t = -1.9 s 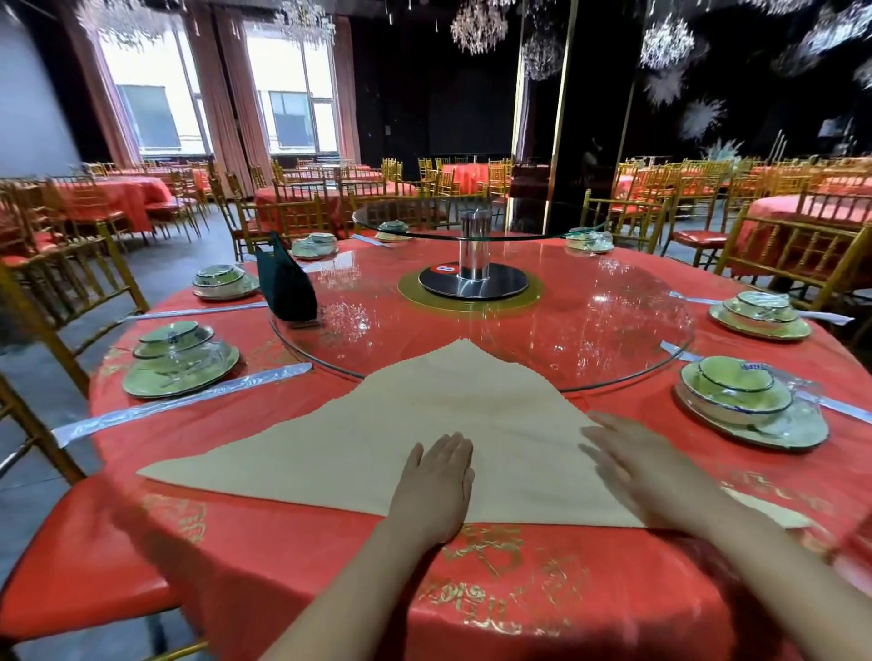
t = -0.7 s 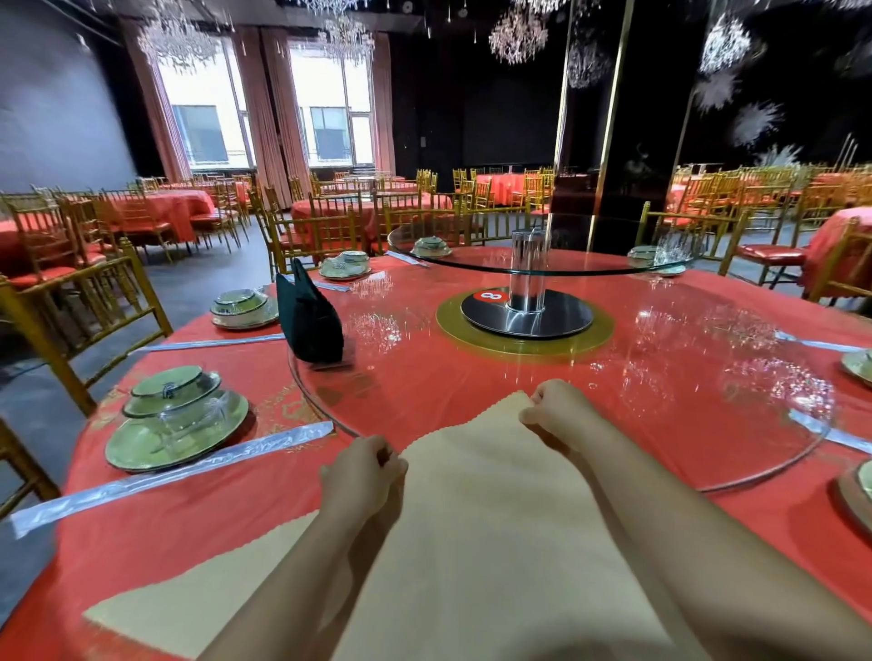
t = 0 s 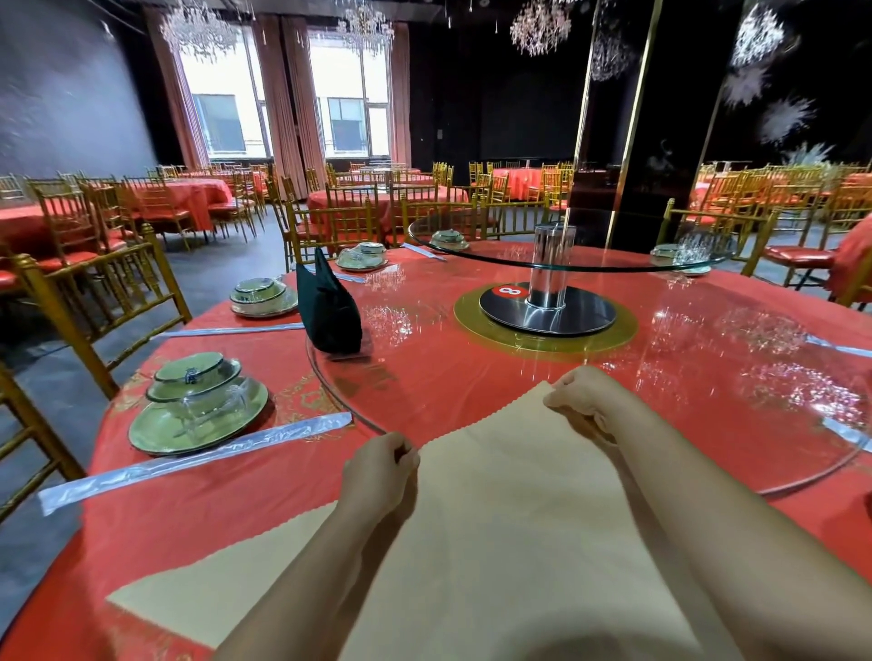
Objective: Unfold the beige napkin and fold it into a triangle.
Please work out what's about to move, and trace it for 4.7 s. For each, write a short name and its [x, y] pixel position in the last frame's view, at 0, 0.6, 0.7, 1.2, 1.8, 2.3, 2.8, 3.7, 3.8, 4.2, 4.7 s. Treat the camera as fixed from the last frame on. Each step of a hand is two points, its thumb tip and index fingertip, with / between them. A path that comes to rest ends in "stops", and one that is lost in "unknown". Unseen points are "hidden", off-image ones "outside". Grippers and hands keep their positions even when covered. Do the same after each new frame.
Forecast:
beige cloth napkin: [511, 538] [478, 558] [468, 572] [491, 559] [560, 598] [549, 559] [541, 509] [554, 507] [558, 513] [616, 550] outside
left hand: [412, 449]/[410, 464] [343, 487]/[322, 491] [325, 497]/[305, 498] [192, 556]/[167, 559] [204, 418]/[209, 422] [509, 383]/[510, 375] [521, 407]/[520, 398] [532, 368]/[535, 368] [530, 366]/[530, 352] [471, 430]/[435, 427] [365, 618]/[353, 595]
right hand: [550, 401]/[552, 403] [544, 394]/[548, 379] [521, 416]/[514, 407] [478, 618]/[476, 620] outside [602, 437]/[594, 440] [561, 410]/[556, 408] [544, 357]/[553, 378] [542, 352]/[553, 367] [604, 308]/[606, 321] [454, 457]/[463, 466]

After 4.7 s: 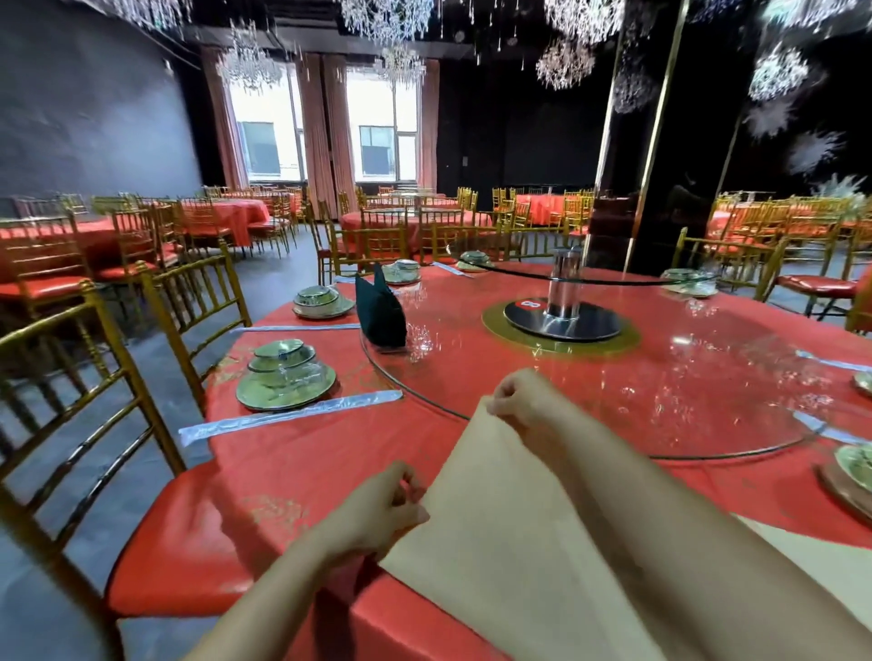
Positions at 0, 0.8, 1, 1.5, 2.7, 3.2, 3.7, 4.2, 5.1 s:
beige cloth napkin: [531, 545] [522, 557] [557, 526] [581, 539] [569, 519] [577, 543] [565, 540] [567, 543] [546, 538]
left hand: [427, 510]/[421, 491] [484, 562]/[466, 538] [480, 556]/[463, 538] [490, 507]/[489, 499] [460, 449]/[452, 423] [492, 508]/[486, 468] [494, 515]/[485, 468] [492, 513]/[485, 468] [496, 583]/[470, 494]
right hand: [489, 412]/[497, 413] [447, 410]/[451, 394] [470, 507]/[465, 482] [490, 561]/[494, 590] [462, 537]/[479, 567] [475, 552]/[476, 477] [531, 634]/[556, 596] [515, 608]/[507, 575] [493, 611]/[482, 510]

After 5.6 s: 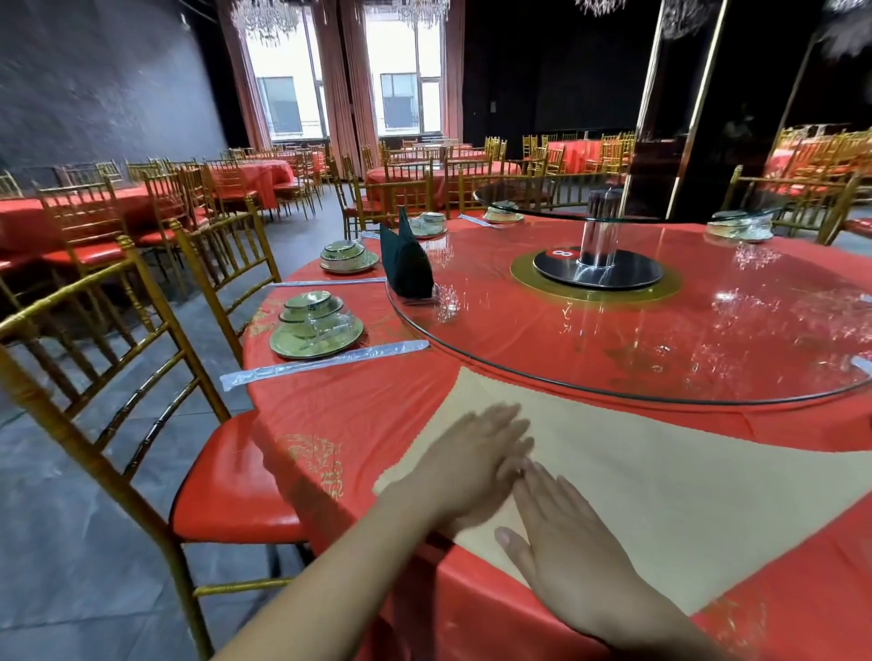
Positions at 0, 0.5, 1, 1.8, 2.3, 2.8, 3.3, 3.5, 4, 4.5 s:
beige cloth napkin: [586, 480] [594, 477] [594, 467] [594, 479] [579, 472] [599, 482] [601, 488] [589, 490] [593, 484] [521, 481]
left hand: [525, 458]/[523, 427] [493, 403]/[479, 378] [485, 404]/[479, 379] [527, 421]/[516, 383] [480, 493]/[445, 427] [577, 519]/[564, 461] [580, 530]/[559, 460] [581, 537]/[561, 458] [579, 505]/[561, 449] [496, 418]/[500, 425]
right hand: [498, 519]/[508, 461] [503, 508]/[517, 500] [468, 429]/[481, 388] [555, 541]/[567, 503] [556, 545]/[568, 500] [558, 550]/[573, 547] [671, 597]/[685, 526] [771, 521]/[800, 516] [799, 430]/[810, 433] [554, 419]/[544, 397]

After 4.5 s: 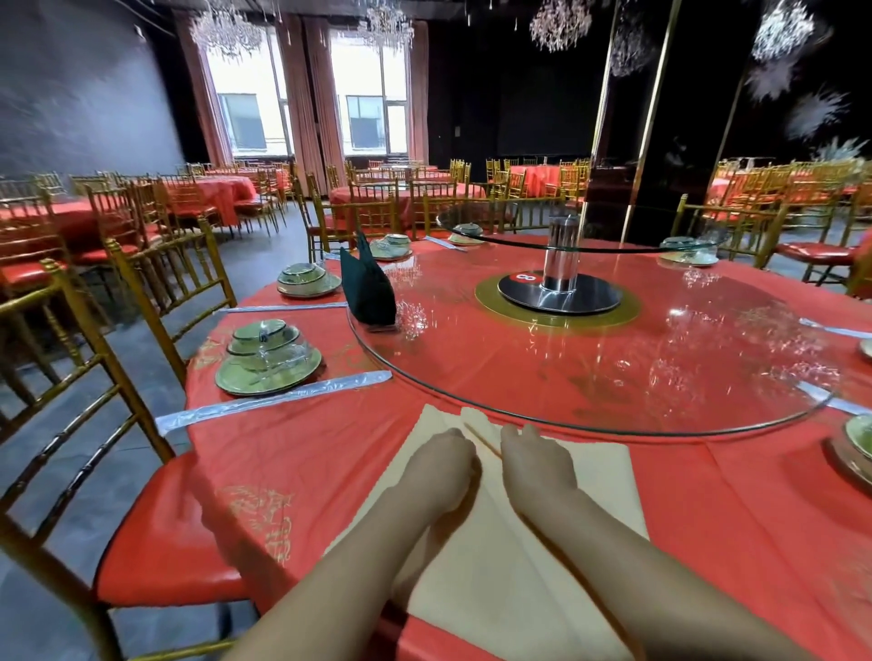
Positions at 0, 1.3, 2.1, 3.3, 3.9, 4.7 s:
beige cloth napkin: [490, 525] [474, 511] [475, 509] [493, 518] [497, 528] [497, 539]
left hand: [463, 456]/[468, 462] [453, 447]/[455, 427] [450, 440]/[451, 426] [495, 442]/[457, 425] [488, 443]/[459, 430] [525, 458]/[517, 448]
right hand: [523, 456]/[512, 432] [470, 438]/[466, 452] [464, 444]/[473, 460] [521, 465]/[501, 432] [553, 491]/[543, 440] [547, 531]/[511, 472]

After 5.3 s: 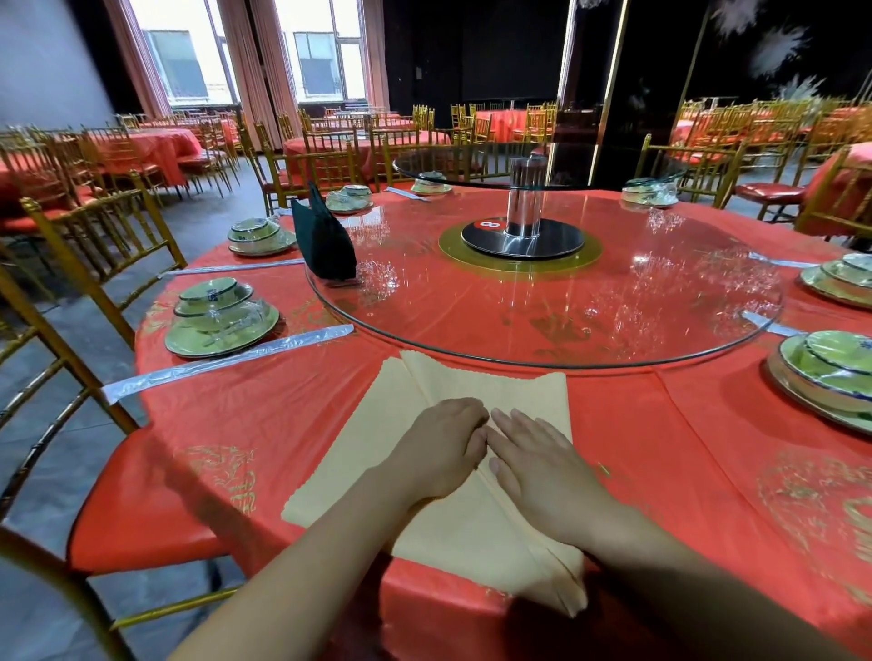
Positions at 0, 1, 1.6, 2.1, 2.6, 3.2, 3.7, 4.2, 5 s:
left hand: [487, 425]/[482, 428] [526, 453]/[507, 404] [527, 449]/[505, 408] [532, 451]/[507, 405] [463, 385]/[465, 379] [432, 372]/[412, 375] [442, 376]/[424, 386] [458, 386]/[450, 391] [485, 423]/[475, 430]
right hand: [509, 462]/[477, 415] [515, 463]/[536, 467] [565, 498]/[535, 440] [517, 401]/[548, 365] [529, 481]/[495, 405] [502, 452]/[510, 475] [502, 456]/[494, 476] [486, 427]/[489, 389] [512, 459]/[509, 402]

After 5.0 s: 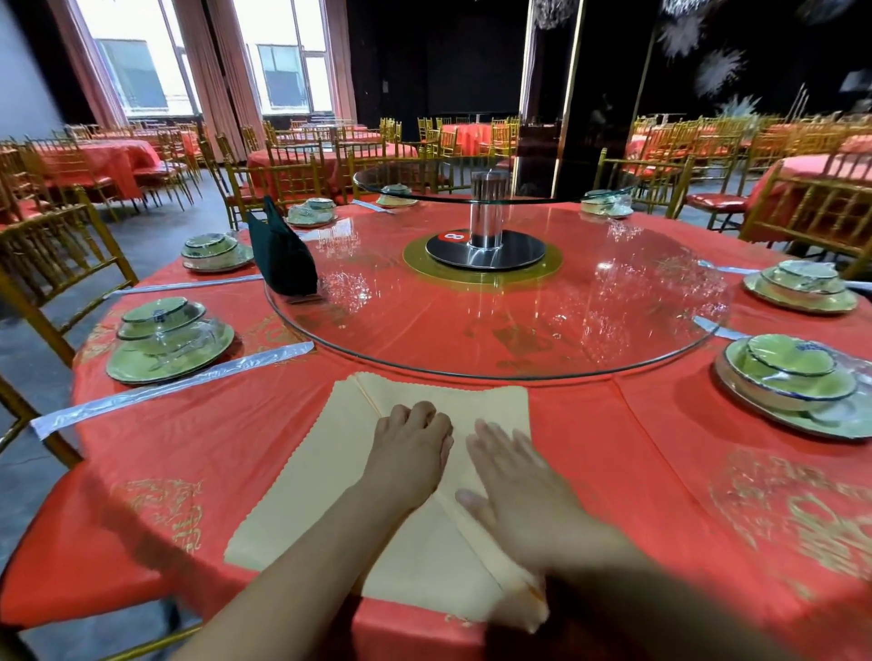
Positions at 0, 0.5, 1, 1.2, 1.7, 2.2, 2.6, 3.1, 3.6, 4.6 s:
beige cloth napkin: [429, 491] [420, 491] [401, 472] [403, 471] [404, 465] [399, 466] [396, 465] [395, 465] [405, 465] [394, 450]
left hand: [445, 438]/[438, 445] [443, 418]/[438, 420] [344, 392]/[325, 392] [352, 391]/[330, 388] [347, 392]/[343, 386] [352, 392]/[347, 380] [347, 387]/[356, 370] [352, 381]/[347, 378] [357, 387]/[351, 379] [360, 356]/[359, 354]
right hand: [467, 477]/[469, 416] [485, 490]/[477, 454] [378, 383]/[392, 397] [368, 385]/[369, 384] [370, 386]/[386, 389] [364, 381]/[378, 393] [367, 384]/[374, 398] [372, 383]/[374, 400] [376, 384]/[369, 377] [365, 347]/[367, 346]

